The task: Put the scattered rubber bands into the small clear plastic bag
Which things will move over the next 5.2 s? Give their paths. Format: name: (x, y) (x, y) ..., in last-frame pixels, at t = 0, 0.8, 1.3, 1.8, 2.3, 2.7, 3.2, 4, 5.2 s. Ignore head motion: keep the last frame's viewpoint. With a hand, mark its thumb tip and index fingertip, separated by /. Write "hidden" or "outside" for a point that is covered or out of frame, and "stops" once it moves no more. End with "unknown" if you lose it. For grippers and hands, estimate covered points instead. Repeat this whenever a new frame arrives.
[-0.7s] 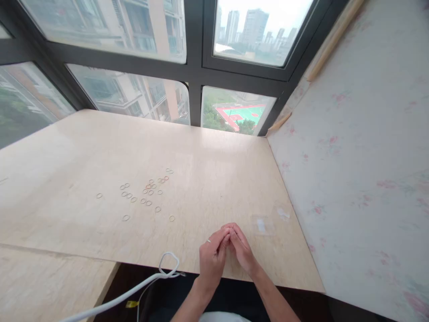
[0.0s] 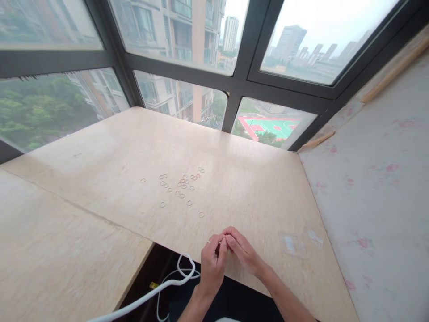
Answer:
thin rubber band: (201, 215) (203, 215) (216, 216) (274, 218) (292, 230) hidden hidden hidden hidden
thin rubber band: (170, 190) (170, 190) (170, 190) (170, 190) (170, 190) (170, 190) (170, 190) (169, 192) (289, 225)
left hand: (225, 241)/(230, 242) (219, 250)/(227, 247) (225, 254)/(228, 263) (228, 252)/(229, 254) (230, 247)/(229, 247) (224, 237)/(222, 234) (173, 207)/(169, 201) (168, 189)/(171, 193) (290, 224)/(291, 227)
right hand: (227, 237)/(221, 240) (206, 215)/(206, 218) (221, 218)/(220, 221) (280, 220)/(276, 220) (297, 230)/(291, 230) (297, 248)/(291, 255) (275, 259)/(271, 268) (272, 252)/(269, 260) (283, 272)/(275, 275)

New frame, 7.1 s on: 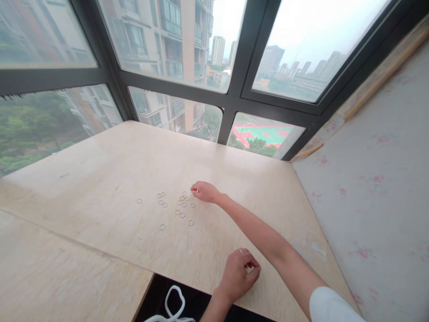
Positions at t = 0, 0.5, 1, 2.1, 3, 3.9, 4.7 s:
thin rubber band: (193, 192) (193, 192) (218, 194) (302, 250) hidden hidden hidden
thin rubber band: (139, 200) (139, 200) (139, 200) (139, 200) (139, 200) (139, 205) (273, 227)
left hand: (254, 269)/(258, 272) (252, 268)/(256, 270) (251, 266)/(254, 268) (262, 262)/(257, 266) (178, 202)/(177, 202) (138, 209)/(136, 210) (275, 230)/(274, 231)
right hand: (194, 192)/(192, 194) (190, 192)/(194, 191) (221, 198)/(219, 198) (309, 254)/(303, 254) (288, 281)/(280, 277) (283, 281)/(277, 274) (289, 276)/(280, 272)

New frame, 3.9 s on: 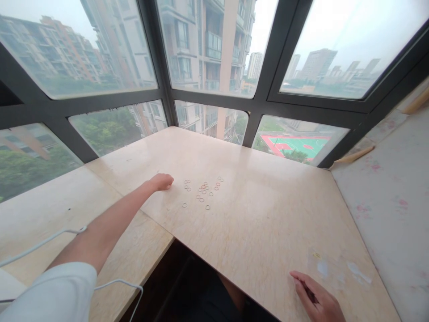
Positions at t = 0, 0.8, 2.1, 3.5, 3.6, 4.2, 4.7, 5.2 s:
thin rubber band: (170, 185) (291, 225) hidden hidden hidden hidden hidden hidden
yellow rubber band: (202, 190) (202, 190) (202, 190) (205, 187) (208, 188) (231, 187) (224, 188) (286, 201)
left hand: (169, 187)/(168, 188) (291, 226)/(290, 227) (277, 241)/(283, 238) (260, 234)/(261, 236) unknown
right hand: (296, 283)/(291, 277) (304, 279)/(293, 273) (330, 278)/(321, 273) (206, 189)/(205, 189) (208, 188)/(207, 189) (232, 187)/(232, 188) (224, 190)/(225, 190) (282, 201)/(283, 202)

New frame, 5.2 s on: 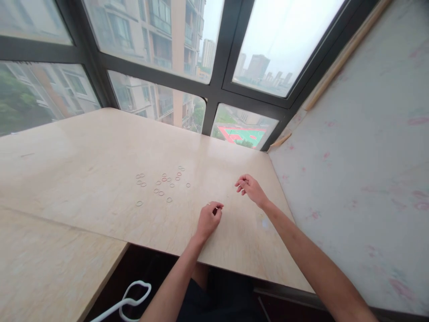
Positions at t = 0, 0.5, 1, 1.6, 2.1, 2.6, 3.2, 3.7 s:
yellow rubber band: (241, 181) (262, 216) stops
thin rubber band: (143, 184) (143, 184) (143, 184) (143, 184) hidden hidden (142, 191) (173, 182)
left hand: (218, 210)/(224, 208) (219, 209)/(223, 207) (219, 210)/(223, 208) (189, 187)/(190, 185) (141, 183)/(146, 180) (142, 186)/(145, 186) (140, 192)/(141, 194) (174, 183)/(173, 184)
right hand: (238, 181)/(239, 182) (273, 210)/(271, 213) (266, 236)/(263, 239) (264, 241)/(258, 242) stops

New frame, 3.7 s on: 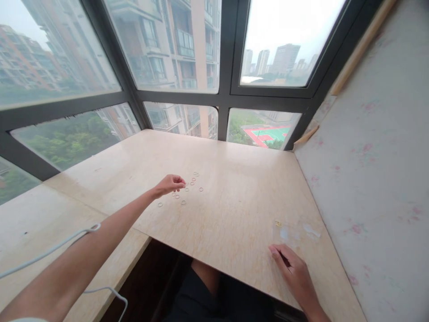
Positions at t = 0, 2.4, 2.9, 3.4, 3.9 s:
thin rubber band: (174, 194) (174, 194) (173, 198) (184, 196) (275, 214)
left hand: (184, 187)/(184, 188) (230, 213)/(234, 214) unknown
right hand: (273, 250)/(270, 253) (175, 198)/(176, 195) (173, 198)/(173, 198) (182, 196)/(184, 198) (275, 213)/(276, 216)

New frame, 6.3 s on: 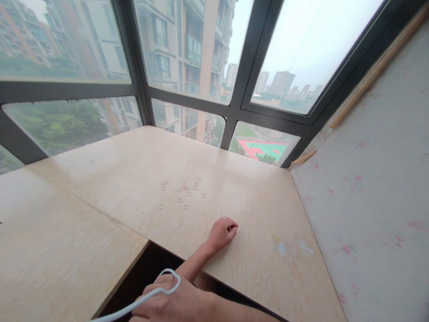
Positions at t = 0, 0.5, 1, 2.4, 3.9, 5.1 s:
thin rubber band: (179, 190) (179, 190) (177, 189) (291, 236) hidden hidden
left hand: (234, 228)/(238, 229) (195, 198)/(197, 197) (175, 192)/(177, 192) (287, 235)/(288, 241) (224, 236)/(228, 241) (223, 231)/(230, 231)
right hand: outside (202, 290)/(207, 298) (198, 297)/(206, 300) (199, 287)/(198, 280) (205, 183)/(192, 185) (190, 185)/(191, 186)

